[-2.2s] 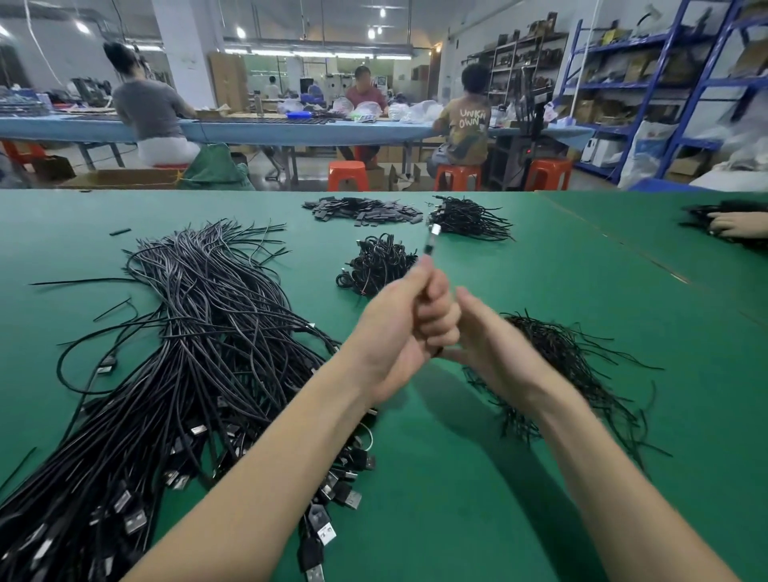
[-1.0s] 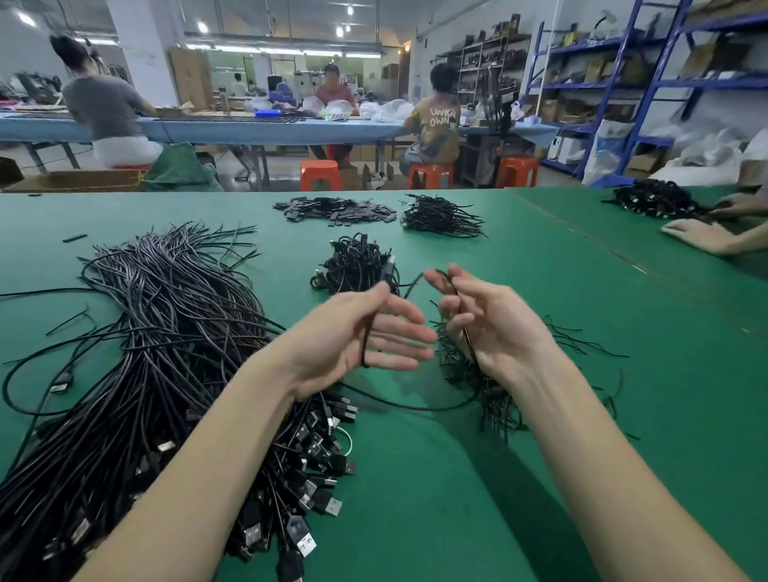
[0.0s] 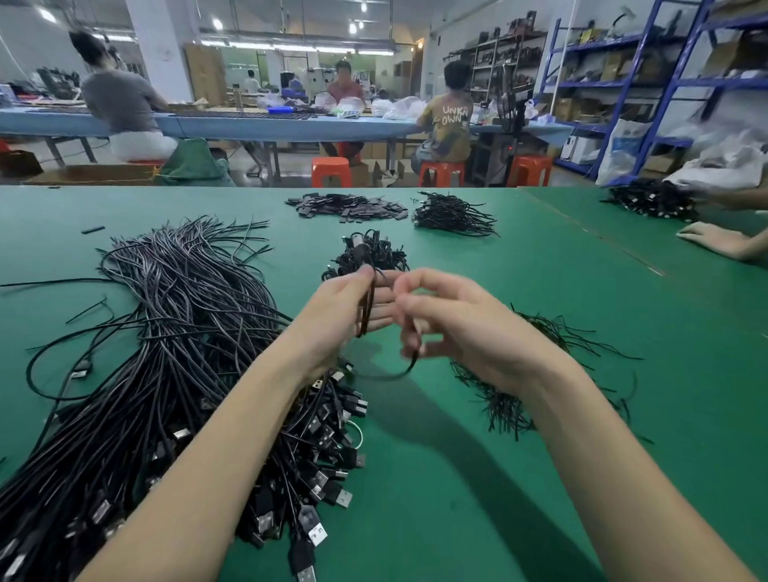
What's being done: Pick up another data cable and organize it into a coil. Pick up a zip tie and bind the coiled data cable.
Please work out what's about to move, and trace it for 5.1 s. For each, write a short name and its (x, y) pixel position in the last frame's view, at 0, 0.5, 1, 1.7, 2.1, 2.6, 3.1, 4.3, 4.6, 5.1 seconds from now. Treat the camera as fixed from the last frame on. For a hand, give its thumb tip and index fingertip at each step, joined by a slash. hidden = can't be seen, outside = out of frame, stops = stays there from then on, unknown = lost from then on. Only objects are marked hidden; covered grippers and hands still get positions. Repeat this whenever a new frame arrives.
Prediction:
black USB data cable: (372, 310) (359, 291) (392, 298) (374, 306) (398, 314) (406, 314) (426, 306) (408, 311) (409, 308) (427, 311)
black twist tie: hidden hidden hidden hidden hidden hidden hidden (411, 311) (421, 312) (433, 310)
left hand: (372, 267)/(407, 281) (350, 239)/(401, 236) (396, 287)/(414, 328) (368, 270)/(395, 288) (387, 272)/(391, 299) (408, 304)/(410, 313) (414, 305)/(414, 314) (401, 297)/(394, 313) (401, 293)/(394, 310) (420, 300)/(412, 315)
right hand: (395, 305)/(395, 301) (392, 366)/(408, 376) (429, 297)/(412, 290) (386, 347)/(370, 345) (412, 308)/(411, 302) (417, 292)/(417, 293) (444, 282)/(441, 306) (422, 311)/(412, 314) (420, 317)/(429, 305) (434, 316)/(433, 296)

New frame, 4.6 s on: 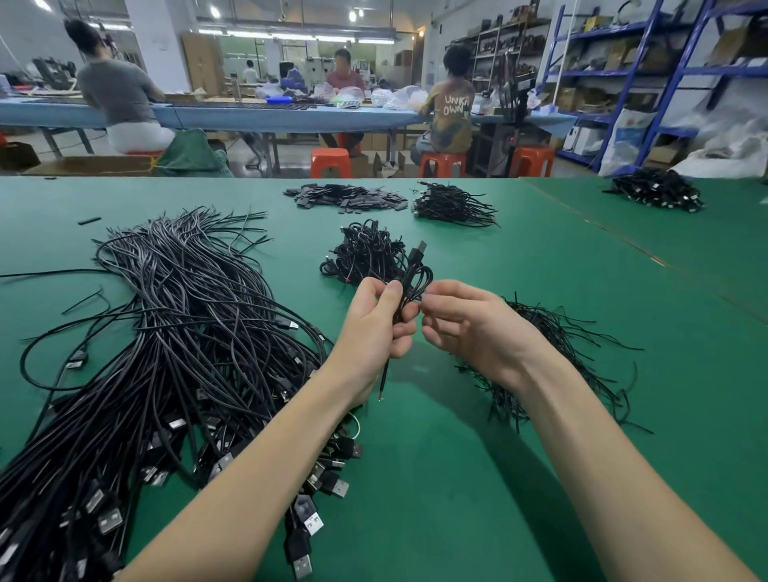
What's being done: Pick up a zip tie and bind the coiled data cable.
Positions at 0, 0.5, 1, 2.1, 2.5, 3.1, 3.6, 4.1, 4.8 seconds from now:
black USB data cable: (406, 298) (424, 301) (413, 296) (388, 302) (389, 292) (389, 278) (391, 278) (392, 285) (383, 281)
black twist tie: (418, 301) (430, 299) (405, 288) (398, 283) (396, 281) (398, 286) (401, 287) (395, 294) (387, 290)
left hand: (397, 283)/(391, 300) (417, 290)/(409, 305) (417, 297)/(402, 297) (394, 282)/(400, 279) (394, 281)/(385, 277) (393, 290)/(388, 272) (396, 290)/(388, 271) (393, 293)/(393, 276) (384, 289)/(377, 272)
right hand: (417, 306)/(426, 295) (431, 306)/(430, 286) (410, 281)/(406, 268) (399, 283)/(404, 283) (397, 284)/(407, 281) (403, 286)/(406, 281) (399, 296)/(401, 298) (399, 302)/(405, 309) (387, 300)/(403, 292)

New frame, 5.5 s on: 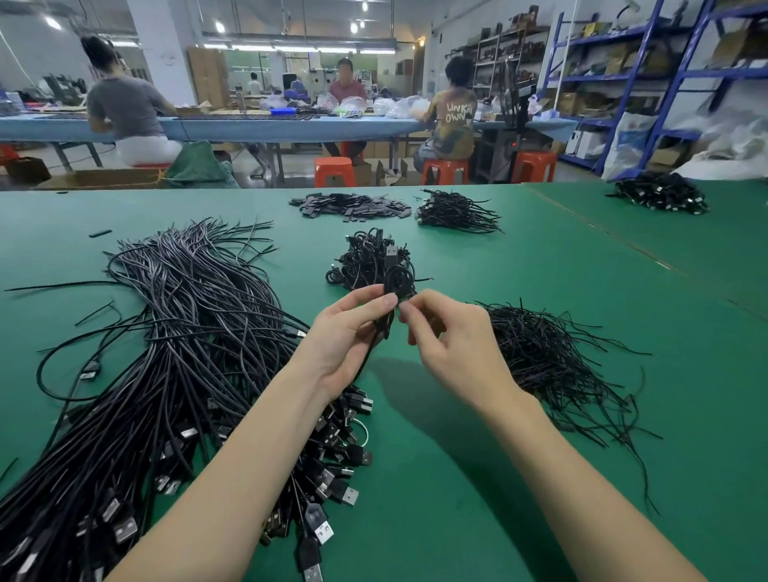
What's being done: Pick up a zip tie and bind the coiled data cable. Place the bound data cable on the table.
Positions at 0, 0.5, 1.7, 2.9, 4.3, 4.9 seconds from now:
black USB data cable: (392, 294) (399, 296) (370, 248) hidden hidden hidden
black USB data cable: hidden hidden hidden (407, 295) (445, 306) (381, 315)
left hand: (395, 304)/(389, 287) (400, 304)/(394, 292) (370, 248)/(367, 242) (406, 300)/(404, 344) (402, 275)/(442, 313) (376, 255)/(429, 286)
right hand: (404, 305)/(408, 324) (430, 313)/(408, 334) (410, 329)/(397, 345) (421, 268)/(413, 287) (450, 251)/(437, 242) (440, 314)/(439, 300)

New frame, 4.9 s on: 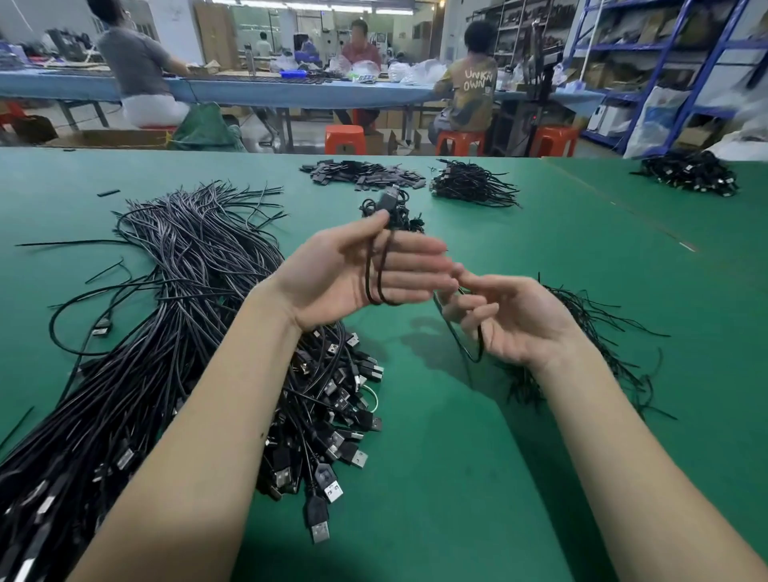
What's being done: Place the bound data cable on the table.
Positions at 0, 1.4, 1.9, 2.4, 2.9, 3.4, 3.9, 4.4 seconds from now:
black USB data cable: (396, 282) (402, 302) (400, 261) (408, 270) (429, 283) (426, 285) (437, 273) (455, 272)
left hand: (394, 217)/(449, 252) (422, 274)/(441, 323) (393, 222)/(437, 235) (401, 224)/(426, 242) (427, 241)/(416, 265) (427, 243)/(424, 265) (439, 264)/(454, 264) (454, 267)/(454, 273)
right hand: (457, 283)/(457, 269) (450, 262)/(449, 254) (415, 290)/(405, 295) (403, 310)/(406, 316) (445, 255)/(432, 261) (445, 264)/(424, 262) (448, 255)/(437, 246) (456, 243)/(454, 257)

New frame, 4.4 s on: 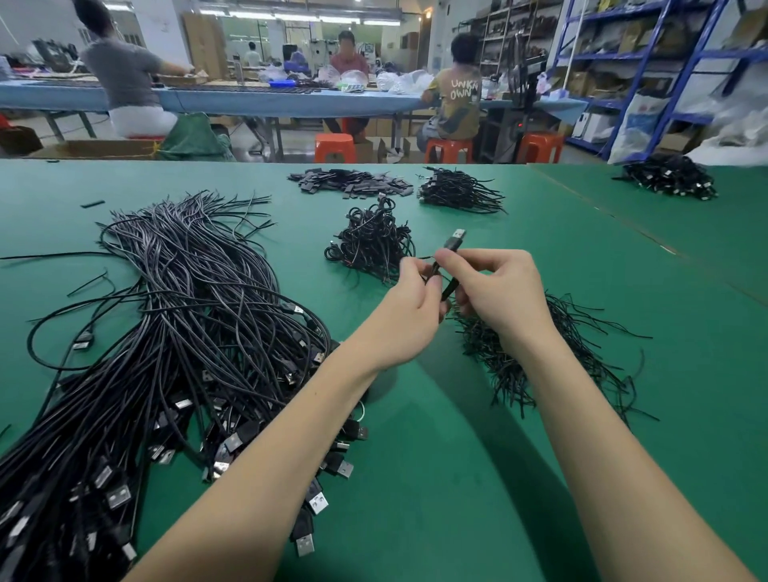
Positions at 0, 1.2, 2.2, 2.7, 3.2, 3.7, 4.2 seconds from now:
black USB data cable: (439, 278) (408, 286) (409, 281) (418, 282) (399, 275) (416, 271) (413, 281)
left hand: (439, 274)/(439, 280) (402, 284)/(395, 286) (407, 280)/(398, 280) (405, 271)/(403, 282) (389, 267)/(393, 268) (410, 267)/(403, 275) (412, 283)/(403, 285)
right hand: (440, 250)/(438, 264) (422, 260)/(421, 252) (416, 272)/(414, 271) (427, 268)/(427, 272) (416, 277)/(408, 282) (430, 278)/(425, 280) (412, 263)/(411, 270)

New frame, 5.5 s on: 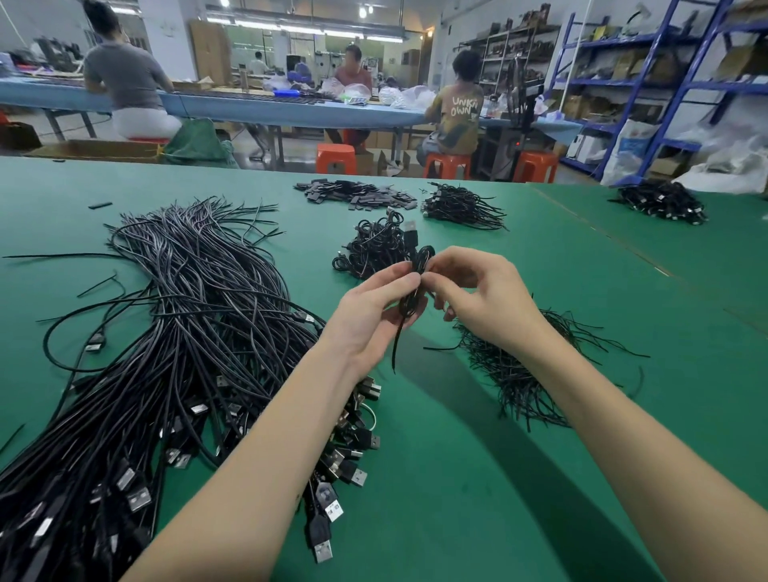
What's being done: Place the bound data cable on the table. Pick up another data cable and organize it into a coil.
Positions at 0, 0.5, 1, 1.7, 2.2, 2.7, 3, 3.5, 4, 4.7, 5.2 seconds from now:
black USB data cable: (413, 283) (414, 280) (414, 287) (412, 292) (399, 292) (401, 292) (402, 296) (403, 293) (408, 287) (385, 228) (385, 242)
black twist tie: (421, 276) (428, 284) (423, 277) (417, 281) (407, 288) (412, 291) (413, 293) (412, 293) (420, 285) hidden hidden
left hand: (418, 278)/(414, 264) (423, 285)/(415, 272) (422, 287)/(410, 274) (417, 289)/(403, 279) (408, 292)/(405, 291) (411, 293)/(405, 286) (413, 296)/(406, 288) (409, 294)/(401, 286) (419, 280)/(412, 274) (391, 220)/(375, 212) (386, 262)/(379, 279)
right hand: (425, 277)/(426, 282) (435, 284)/(434, 284) (427, 277)/(430, 289) (423, 281)/(422, 287) (414, 308)/(412, 287) (414, 301)/(412, 300) (419, 299)/(419, 299) (416, 302)/(415, 292) (419, 301)/(416, 299) (389, 339)/(385, 353) (391, 338)/(387, 351)

